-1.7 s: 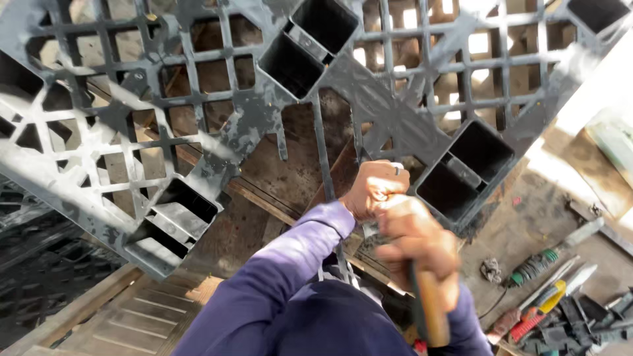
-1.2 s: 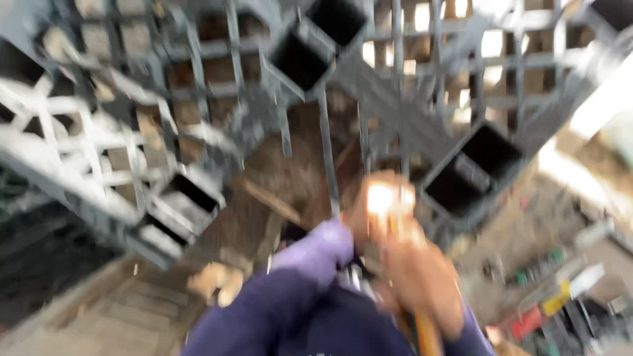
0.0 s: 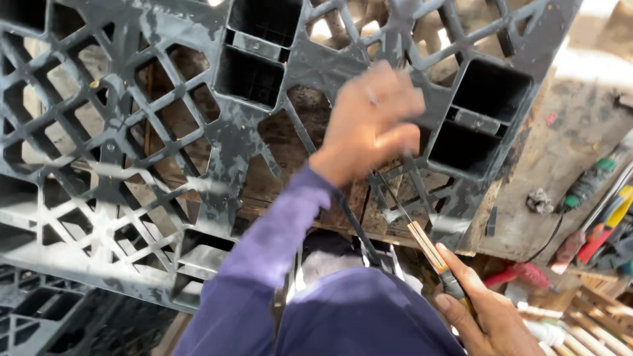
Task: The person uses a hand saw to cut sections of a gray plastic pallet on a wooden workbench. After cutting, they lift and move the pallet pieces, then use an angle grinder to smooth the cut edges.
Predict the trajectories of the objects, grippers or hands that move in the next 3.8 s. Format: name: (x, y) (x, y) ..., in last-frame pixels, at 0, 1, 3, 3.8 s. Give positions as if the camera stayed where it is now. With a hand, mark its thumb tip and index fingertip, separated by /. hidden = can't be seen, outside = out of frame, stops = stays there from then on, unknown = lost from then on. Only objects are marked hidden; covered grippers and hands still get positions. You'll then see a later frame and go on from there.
hand saw with orange handle: (425, 247) (429, 269) (429, 263) (415, 237)
left hand: (417, 141)/(412, 109) (415, 69)/(416, 17) (403, 73)/(386, 54) (402, 91)/(378, 57)
right hand: (445, 299)/(448, 249) (430, 311)/(435, 264) (440, 316)/(447, 278) (418, 282)/(423, 244)

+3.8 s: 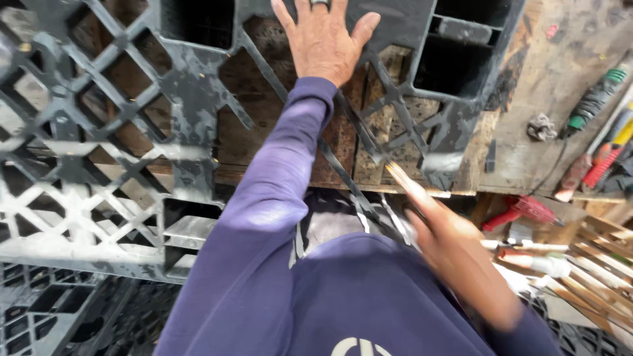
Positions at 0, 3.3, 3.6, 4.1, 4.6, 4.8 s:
hand saw with orange handle: (401, 178) (449, 257) (451, 262) (445, 258) (426, 225) (435, 254)
left hand: (372, 20)/outside (371, 20)/outside (362, 62)/(293, 52) (345, 60)/(292, 51) (342, 49)/(330, 56) (341, 55)/(329, 58)
right hand: (408, 225)/(409, 184) (462, 302)/(466, 269) (464, 305)/(467, 271) (446, 290)/(446, 252) (442, 279)/(442, 242) (448, 305)/(450, 261)

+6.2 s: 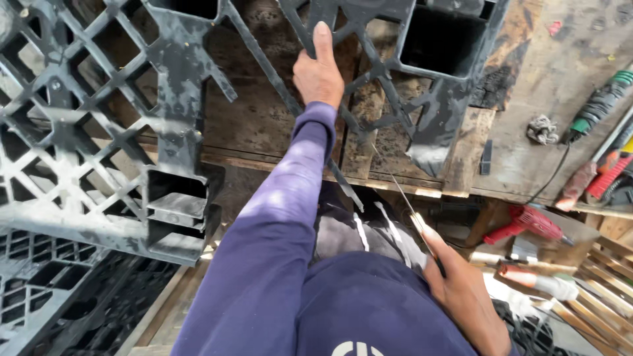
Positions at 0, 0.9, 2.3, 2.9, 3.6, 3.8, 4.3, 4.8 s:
hand saw with orange handle: (418, 222) (486, 219) outside outside outside outside outside outside
left hand: (315, 19)/(315, 38) (314, 46)/(296, 37) (284, 19)/(306, 24) (280, 19)/(302, 24) (278, 14)/(308, 26) (282, 15)/(310, 29) (279, 32)/(309, 42) (296, 38)/(312, 42)
right hand: (424, 257)/(426, 225) (496, 251)/(494, 222) outside outside outside outside outside outside

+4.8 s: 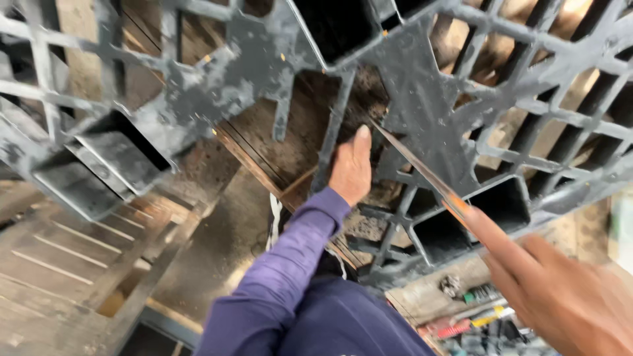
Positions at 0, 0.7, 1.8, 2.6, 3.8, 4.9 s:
gray plastic lattice pallet: (312, 49) (312, 49) (312, 49) (312, 49) (341, 77) (359, 53)
hand saw with orange handle: (455, 206) (595, 273) outside (441, 273) (428, 297) (445, 240)
long gray plastic strip: (331, 133) (331, 133) (331, 133) (331, 133) (331, 133) (226, 235)
short gray plastic piece: hidden (396, 192) outside hidden hidden hidden
left hand: (367, 137)/(372, 142) (389, 196)/(376, 166) (496, 349)/(497, 324) (371, 186)/(350, 159) (345, 267)/(322, 246) (251, 122)/(267, 139)
right hand: (522, 271)/(501, 242) (532, 338)/(544, 291) outside (431, 310)/(454, 279) (410, 329)/(436, 302) (468, 242)/(453, 190)

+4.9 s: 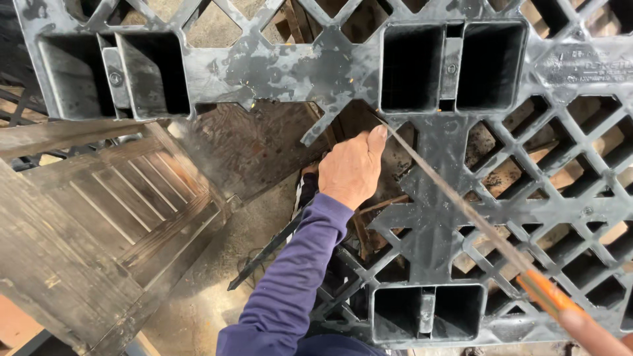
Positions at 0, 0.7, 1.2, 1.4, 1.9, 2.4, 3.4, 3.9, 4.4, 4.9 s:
hand saw with orange handle: (534, 282) (503, 208) (460, 178) (529, 231) (510, 218) (478, 218) outside outside outside hidden
long gray plastic strip: (287, 232) (296, 214) (292, 226) (296, 218) (376, 134) (343, 202) outside outside hidden hidden
left hand: (381, 130)/(373, 150) (383, 127)/(371, 145) (387, 152)/(371, 151) (382, 155)/(368, 153) (382, 151)/(374, 146) (340, 200)/(327, 190) outside outside outside (448, 347)/(447, 331)
right hand: (555, 288)/(556, 236) (516, 242)/(495, 188) (506, 236)/(485, 186) (558, 271)/(528, 222) (545, 263)/(529, 223) (504, 275)/(481, 212) outside outside outside (440, 337)/(446, 317)

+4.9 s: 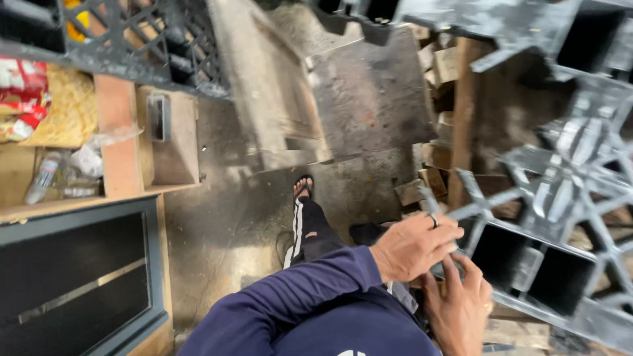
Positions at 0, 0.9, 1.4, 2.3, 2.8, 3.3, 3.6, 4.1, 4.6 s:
gray plastic lattice pallet: (564, 148) (564, 148) (564, 148) (564, 148) (528, 19) (486, 52) (495, 4) outside outside
left hand: (450, 247)/(457, 233) (218, 49)/(223, 28) outside outside outside outside outside outside outside
right hand: (428, 273)/(449, 250) (235, 83)/(235, 61) outside outside outside/(419, 1) (453, 25)/(451, 49) outside/(421, 6) outside outside

